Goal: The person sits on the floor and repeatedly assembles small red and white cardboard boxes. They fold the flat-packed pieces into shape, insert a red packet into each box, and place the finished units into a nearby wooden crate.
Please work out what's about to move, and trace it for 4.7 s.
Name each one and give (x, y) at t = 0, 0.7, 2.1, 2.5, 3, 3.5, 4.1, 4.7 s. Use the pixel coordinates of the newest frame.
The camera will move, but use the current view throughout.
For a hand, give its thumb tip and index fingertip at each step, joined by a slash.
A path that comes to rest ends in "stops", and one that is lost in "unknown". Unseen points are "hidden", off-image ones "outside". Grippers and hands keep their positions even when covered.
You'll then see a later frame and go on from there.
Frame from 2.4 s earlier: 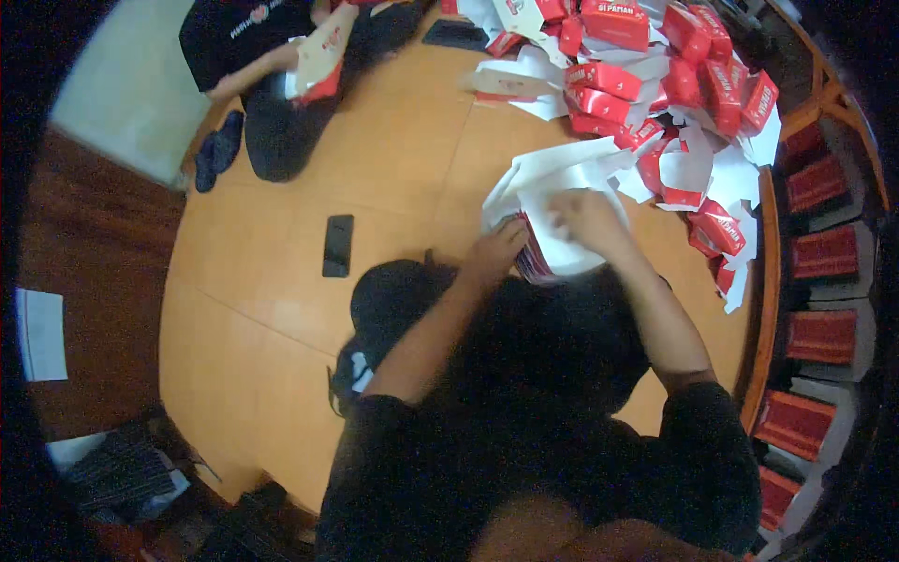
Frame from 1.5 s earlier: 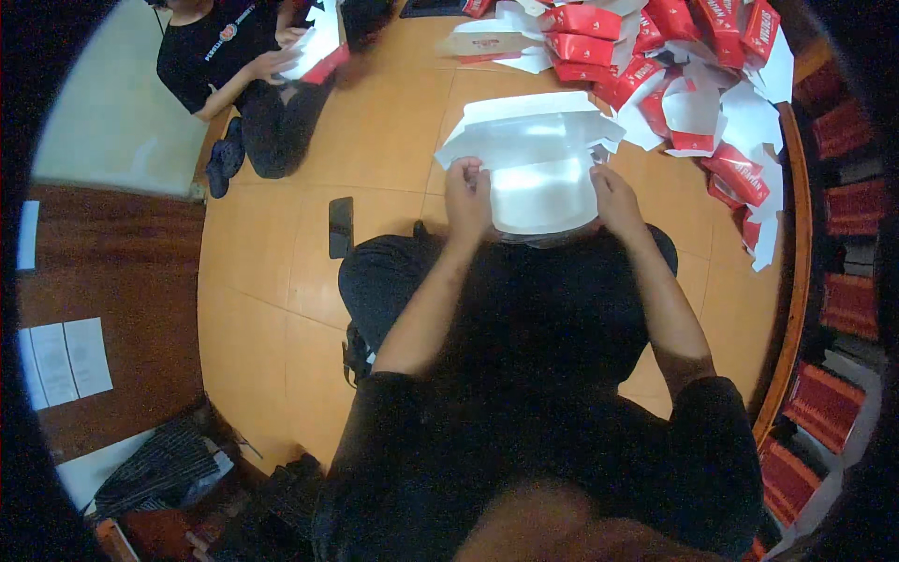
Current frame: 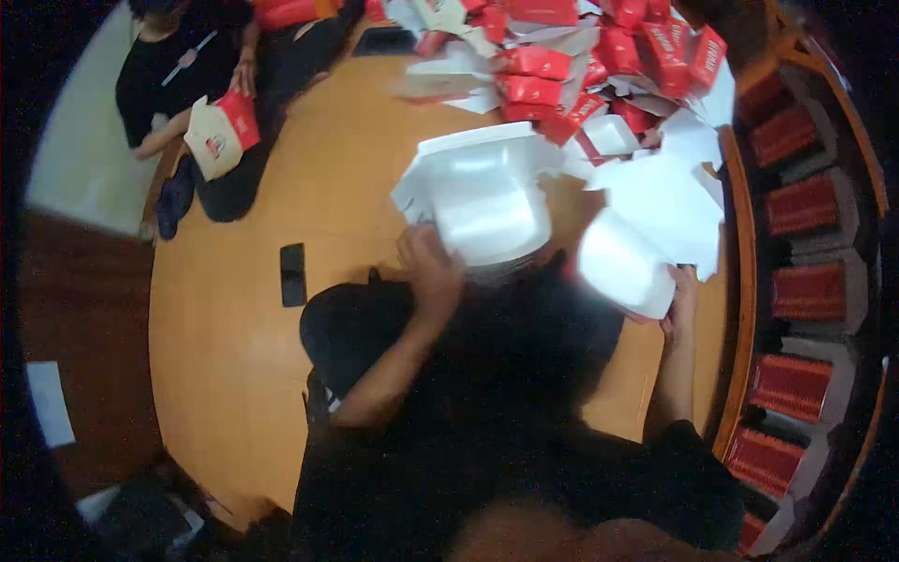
stack of nested red and white boxes: (485, 208) (497, 134) (498, 172) (498, 172) (524, 132) (514, 170) (476, 203) (454, 234)
red and white cardboard box: (639, 239) (588, 137) (478, 371) (489, 315) (666, 189) (635, 195) (572, 228) (542, 175)
left hand: (456, 249)/(440, 229) (500, 171)/(498, 156) (418, 364)/(431, 365) (405, 314)/(430, 312) (463, 114)/(475, 117) (468, 174)/(473, 167) (461, 261)/(462, 252) (465, 263)/(464, 255)
right hand: (678, 264)/(673, 252) (612, 152)/(596, 150) (538, 350)/(531, 350) (547, 318)/(545, 301) (616, 169)/(610, 159) (590, 179)/(586, 171) (567, 197)/(568, 185) (556, 177)/(569, 161)

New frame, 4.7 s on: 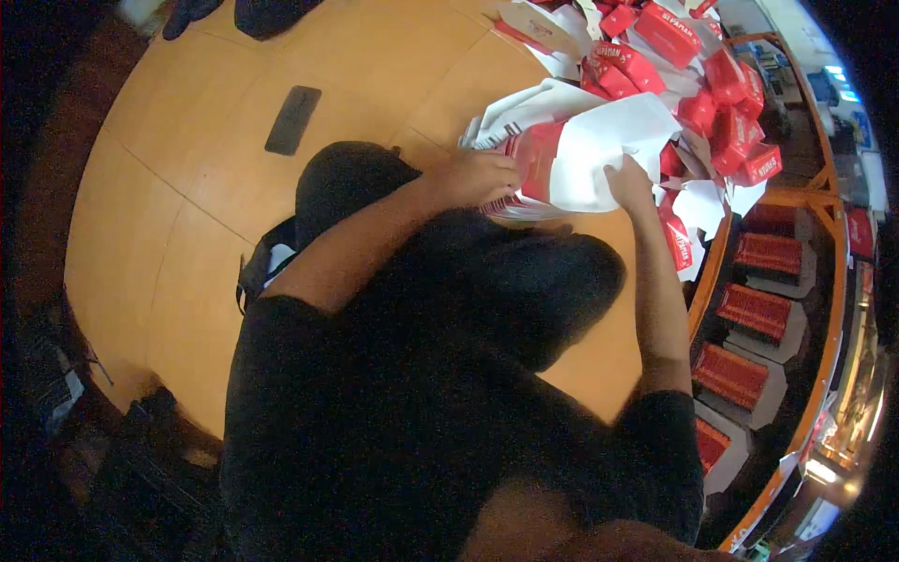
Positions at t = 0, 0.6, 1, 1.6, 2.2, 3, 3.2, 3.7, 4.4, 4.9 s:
stack of nested red and white boxes: (517, 162) (508, 172) (507, 172) (526, 184) (539, 183) (528, 164) (531, 161) (531, 162) (587, 154) (603, 159)
red and white cardboard box: (590, 157) (581, 158) (580, 156) (580, 160) (577, 152) (550, 155) hidden hidden hidden hidden
red and white cardboard box: (756, 169) (756, 169) (756, 169) (756, 169) (756, 169) (756, 169) (756, 169) (762, 159) (704, 216) (538, 191)
left hand: (510, 193)/(511, 185) (512, 198)/(515, 190) (508, 199)/(513, 191) (508, 178)/(519, 167) (489, 192)/(519, 166) (505, 152)/(492, 148) (506, 171)/(492, 146) (513, 194)/(519, 154) (585, 127)/(597, 103) (491, 166)/(483, 166)
right hand: (607, 167)/(621, 162) (540, 195)/(552, 198) (533, 197)/(545, 200) (532, 151)/(540, 157) (521, 138)/(532, 154) (594, 180)/(587, 183) (652, 201)/(637, 198) (766, 166)/(768, 174) (651, 249)/(656, 238) (559, 279)/(560, 260)

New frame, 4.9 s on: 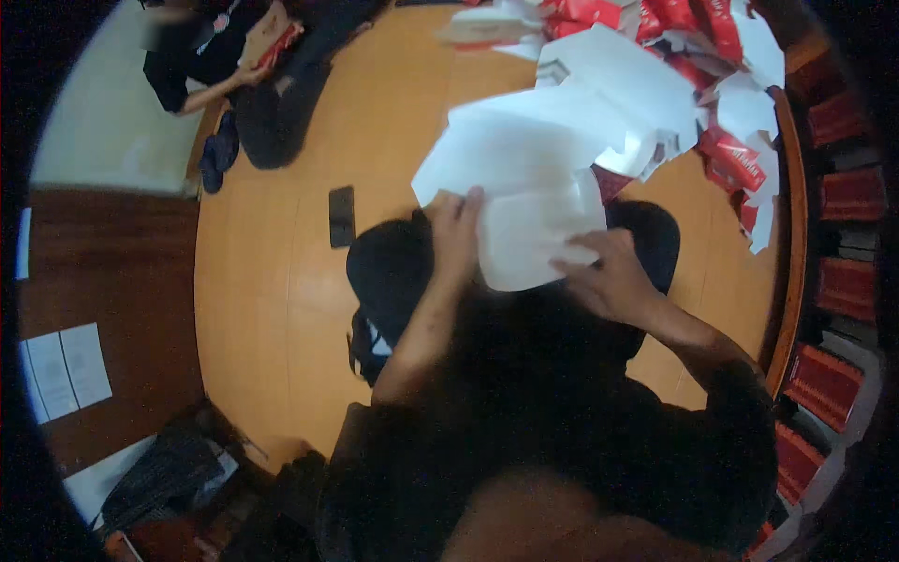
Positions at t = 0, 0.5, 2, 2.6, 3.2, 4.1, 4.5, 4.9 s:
stack of nested red and white boxes: (621, 112) (621, 112) (589, 144) (546, 125) (562, 158) (563, 136) (548, 154) (531, 176)
red and white cardboard box: (531, 197) (514, 304) (657, 104) (600, 230) (596, 288) (663, 104) (615, 119) (581, 120)
left hand: (480, 196)/(482, 196) (456, 292)/(458, 280) (536, 154)/(558, 168) (495, 149)/(524, 140) (497, 185)/(512, 181) (522, 140)/(510, 148) (514, 140)/(506, 157) (523, 176)/(519, 164)
right hand: (587, 270)/(574, 253) (592, 285)/(578, 280) (628, 95)/(628, 100) (580, 191)/(569, 178) (590, 243)/(573, 231) (642, 125)/(645, 124) (627, 129)/(635, 137) (617, 124)/(633, 110)

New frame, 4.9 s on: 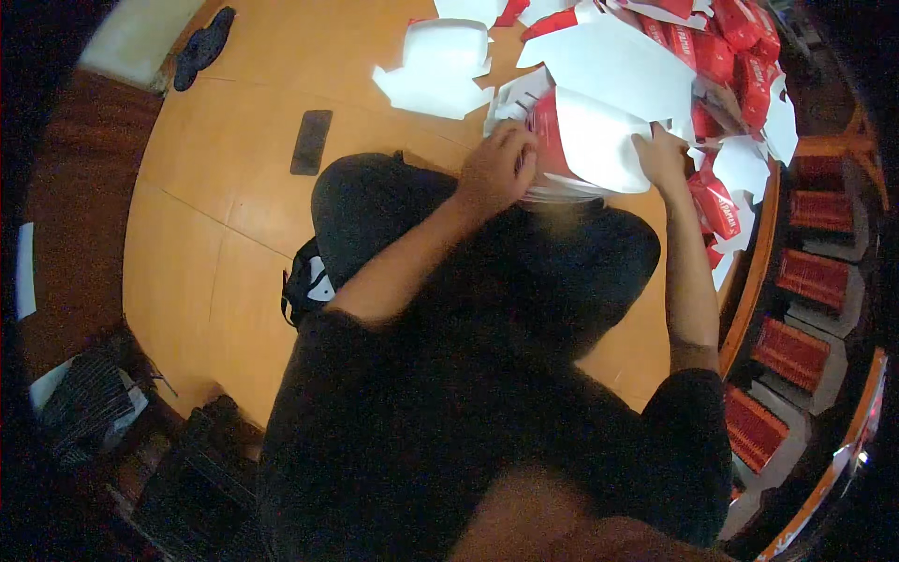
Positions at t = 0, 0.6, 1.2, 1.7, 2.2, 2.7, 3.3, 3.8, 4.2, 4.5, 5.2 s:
stack of nested red and white boxes: (534, 155) (530, 152) (531, 147) (542, 159) (549, 156) (580, 147) (583, 143) (582, 116) (562, 134) (560, 125) (559, 121)
red and white cardboard box: (601, 119) (609, 133) (610, 142) (610, 128) (604, 127) (595, 111) (592, 121) hidden hidden hidden hidden
left hand: (535, 151)/(533, 139) (534, 183)/(546, 172) (533, 190)/(547, 180) (541, 163)/(555, 152) (543, 151)/(542, 134) (543, 110)/(527, 113) (529, 118)/(512, 121) (516, 77)/(519, 88) (509, 101)/(513, 117) (556, 111)/(545, 121) (563, 198)/(545, 151)
right hand: (635, 137)/(652, 130) (645, 141)/(657, 136) (642, 131)/(659, 137) (568, 139)/(580, 144) (653, 124)/(660, 127) (643, 157)/(645, 155) (643, 169)/(650, 167) (634, 148)/(636, 137) (625, 128)/(603, 138) (621, 104)/(594, 110) (561, 120)/(557, 102)

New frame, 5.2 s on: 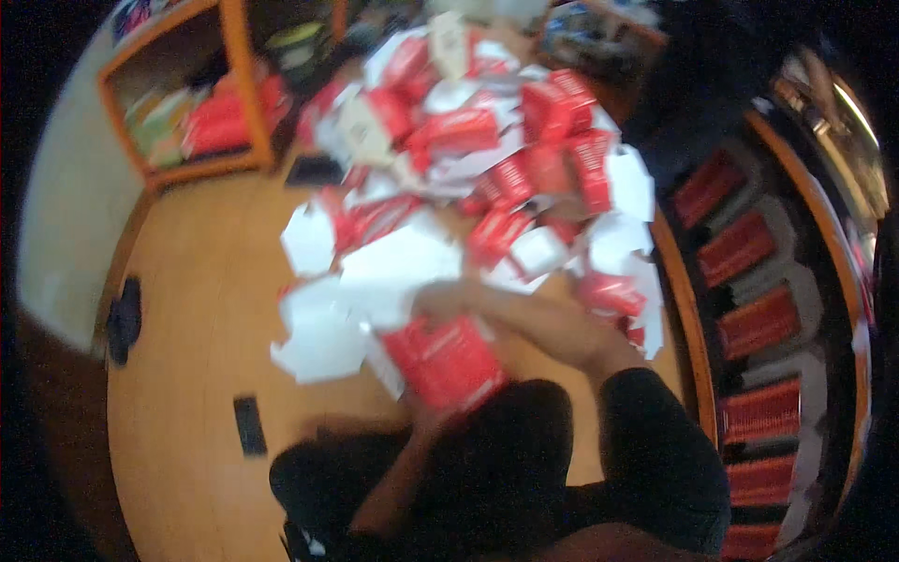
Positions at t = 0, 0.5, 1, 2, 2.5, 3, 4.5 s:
stack of nested red and white boxes: (433, 337) (469, 356) (452, 355) (464, 341) (463, 349) (444, 315) (452, 277)
left hand: (468, 402)/(435, 367) (438, 388)/(413, 358) (412, 352)/(419, 344) (415, 319)/(416, 326) (431, 352)/(415, 336) (407, 332)/(392, 308) (396, 292)/(402, 293)
right hand: (433, 337)/(424, 319) (459, 395)/(464, 388) (472, 382)/(463, 379) (516, 318)/(525, 315) (507, 318)/(515, 319) (487, 302)/(482, 305) (495, 300)/(499, 291)

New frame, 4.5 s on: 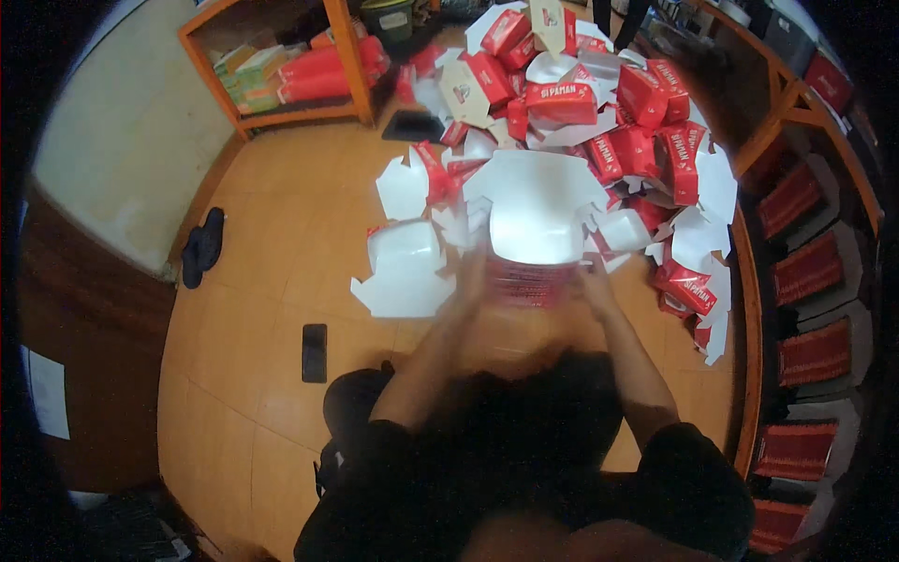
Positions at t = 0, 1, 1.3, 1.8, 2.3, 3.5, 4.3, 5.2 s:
stack of nested red and white boxes: (534, 236) (558, 211) stops
red and white cardboard box with open lid: (403, 267) (403, 267) (403, 267) (403, 267) (403, 267) (407, 269) (418, 352) (442, 355)
left hand: (479, 245)/(484, 247) (508, 231)/(516, 235) (461, 237)/(467, 238) (317, 273)/(324, 264) (337, 353)/(337, 345) (389, 328)/(341, 299) (405, 355)/(397, 339) (438, 359)/(437, 359)
right hand: (572, 267)/(577, 258) (596, 238)/(586, 245) (598, 257)/(597, 259) (593, 275)/(590, 265) (517, 363)/(514, 352) (430, 354)/(436, 315) (462, 360)/(463, 358) (465, 354)/(465, 349)

